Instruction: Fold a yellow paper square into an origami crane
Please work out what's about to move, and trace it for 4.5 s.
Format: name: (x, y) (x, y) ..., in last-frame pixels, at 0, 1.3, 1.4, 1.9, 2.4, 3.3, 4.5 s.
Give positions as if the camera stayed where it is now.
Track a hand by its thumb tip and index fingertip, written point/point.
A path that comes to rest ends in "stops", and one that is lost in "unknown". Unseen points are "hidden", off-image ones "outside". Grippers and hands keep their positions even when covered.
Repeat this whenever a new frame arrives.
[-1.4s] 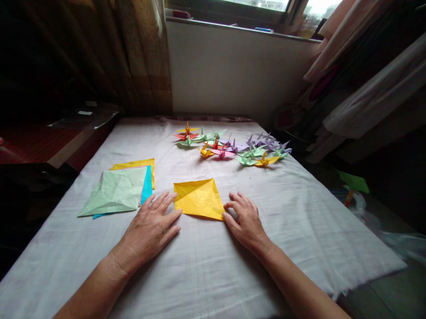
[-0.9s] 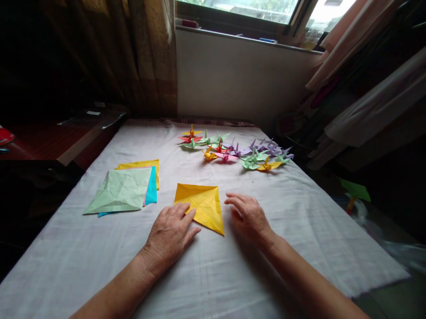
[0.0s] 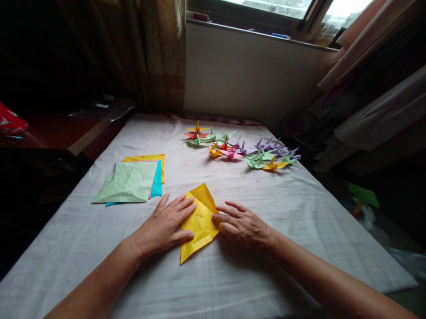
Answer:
yellow origami paper square: (198, 220) (199, 208) (199, 208) (201, 206) (203, 206) (197, 213) (185, 204)
left hand: (191, 233)/(197, 207) (183, 231)/(184, 230) (183, 231)/(187, 226) (191, 229)/(195, 221) (188, 230)/(193, 219) (186, 219)/(191, 213) (174, 196)/(180, 191)
right hand: (221, 228)/(221, 231) (211, 205)/(214, 210) (211, 205)/(215, 210) (212, 204)/(208, 204) (214, 212)/(219, 204) (202, 194)/(204, 191) (194, 222)/(193, 223)

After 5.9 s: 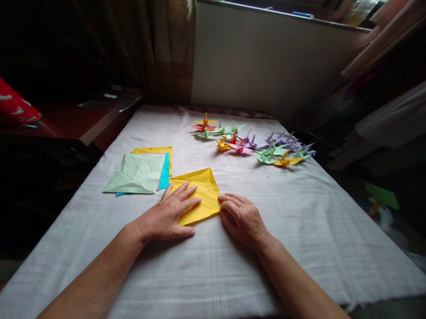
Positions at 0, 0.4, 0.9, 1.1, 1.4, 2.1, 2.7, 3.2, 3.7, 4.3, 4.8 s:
yellow origami paper square: (200, 194) (199, 190) (201, 189) (201, 189) (201, 189) (197, 185) (196, 190) (196, 192) (198, 192) (200, 191) (204, 202)
left hand: (191, 232)/(200, 201) (189, 209)/(189, 209) (190, 195)/(181, 200) (190, 195)/(182, 197) (189, 195)/(185, 188) (204, 205)/(198, 208) (174, 204)/(178, 206) (163, 206)/(176, 204) (189, 213)/(194, 208) (188, 205)/(191, 204) (193, 204)/(195, 202)
right hand: (223, 210)/(219, 211) (222, 208)/(220, 210) (223, 206)/(223, 210) (223, 206)/(224, 210) (223, 206)/(220, 205) (208, 204)/(215, 205) (225, 206)/(225, 206) (225, 206)/(224, 206) (226, 207)/(223, 207) (212, 178)/(204, 180) (220, 215)/(217, 218)

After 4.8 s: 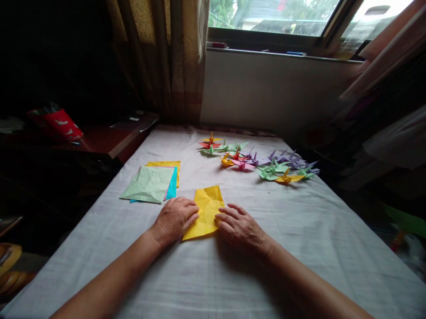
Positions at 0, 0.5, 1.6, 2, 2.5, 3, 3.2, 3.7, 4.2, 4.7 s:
yellow origami paper square: (206, 212) (203, 211) (204, 205) (206, 203) (205, 207) (204, 206) (205, 206) (206, 203) (203, 206) (201, 198)
left hand: (196, 214)/(199, 212) (189, 224)/(191, 223) (192, 227)/(199, 221) (192, 227)/(199, 221) (186, 234)/(199, 219) (187, 235)/(199, 219) (187, 234)/(198, 219) (199, 222)/(204, 218) (190, 198)/(195, 193) (193, 208)/(195, 210)
right hand: (220, 226)/(218, 228) (220, 213)/(219, 213) (213, 199)/(213, 201) (209, 244)/(201, 223) (222, 231)/(218, 209) (207, 246)/(202, 220) (223, 228)/(223, 209) (201, 243)/(205, 220) (206, 230)/(208, 214) (224, 203)/(224, 192)

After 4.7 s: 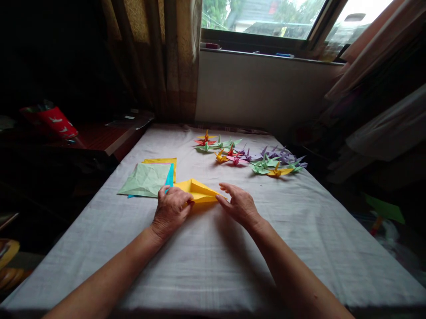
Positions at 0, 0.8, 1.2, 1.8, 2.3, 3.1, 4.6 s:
yellow origami paper square: (196, 191) (204, 199) (202, 195) (202, 195) (202, 192) (202, 191) (202, 206)
left hand: (189, 201)/(191, 203) (204, 229)/(208, 219) (209, 223)/(207, 205) (185, 210)/(193, 208) (191, 200)/(195, 192) (200, 213)/(205, 210) (196, 217)/(199, 208)
right hand: (219, 196)/(219, 186) (219, 185)/(217, 186) (208, 219)/(209, 211) (218, 212)/(219, 216) (220, 208)/(221, 212) (214, 208)/(216, 209) (212, 211)/(214, 216)

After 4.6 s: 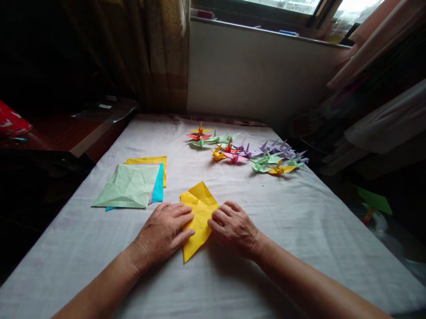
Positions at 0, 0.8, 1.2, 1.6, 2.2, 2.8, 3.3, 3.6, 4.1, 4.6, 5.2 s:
yellow origami paper square: (199, 217) (195, 215) (196, 215) (196, 214) (196, 213) (194, 214) (197, 209) (195, 209) (194, 203) (194, 201) (197, 201)
left hand: (192, 231)/(195, 218) (189, 242)/(187, 231) (186, 241)/(187, 231) (187, 242)/(187, 230) (193, 242)/(188, 228) (175, 210)/(182, 198) (178, 229)/(182, 232) (184, 233)/(194, 229) (183, 233)/(196, 218) (186, 231)/(194, 216) (184, 222)/(189, 218)
right hand: (211, 223)/(214, 228) (206, 206)/(208, 208) (208, 205)/(207, 199) (197, 225)/(205, 200) (209, 218)/(205, 209) (207, 233)/(201, 207) (211, 189)/(199, 186) (200, 185)/(188, 182) (213, 191)/(204, 179) (212, 216)/(208, 217) (218, 213)/(211, 211)

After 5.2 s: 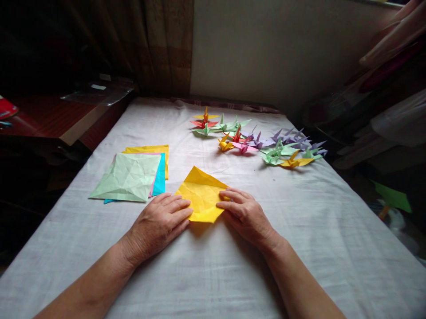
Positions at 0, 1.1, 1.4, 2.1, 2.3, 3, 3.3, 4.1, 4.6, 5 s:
left hand: (188, 219)/(193, 213) (186, 214)/(193, 210) (191, 219)/(193, 216) (192, 219)/(193, 221) (191, 224)/(198, 220) (189, 215)/(190, 215) (187, 206)/(187, 195) (206, 235)/(213, 215) (186, 224)/(189, 217) (183, 223)/(184, 216)
right hand: (224, 209)/(216, 207) (220, 215)/(212, 200) (219, 219)/(212, 218) (223, 214)/(220, 217) (231, 214)/(227, 215) (226, 217)/(225, 218) (226, 211)/(225, 212) (217, 209)/(224, 212) (234, 209)/(237, 212) (233, 204)/(231, 202)

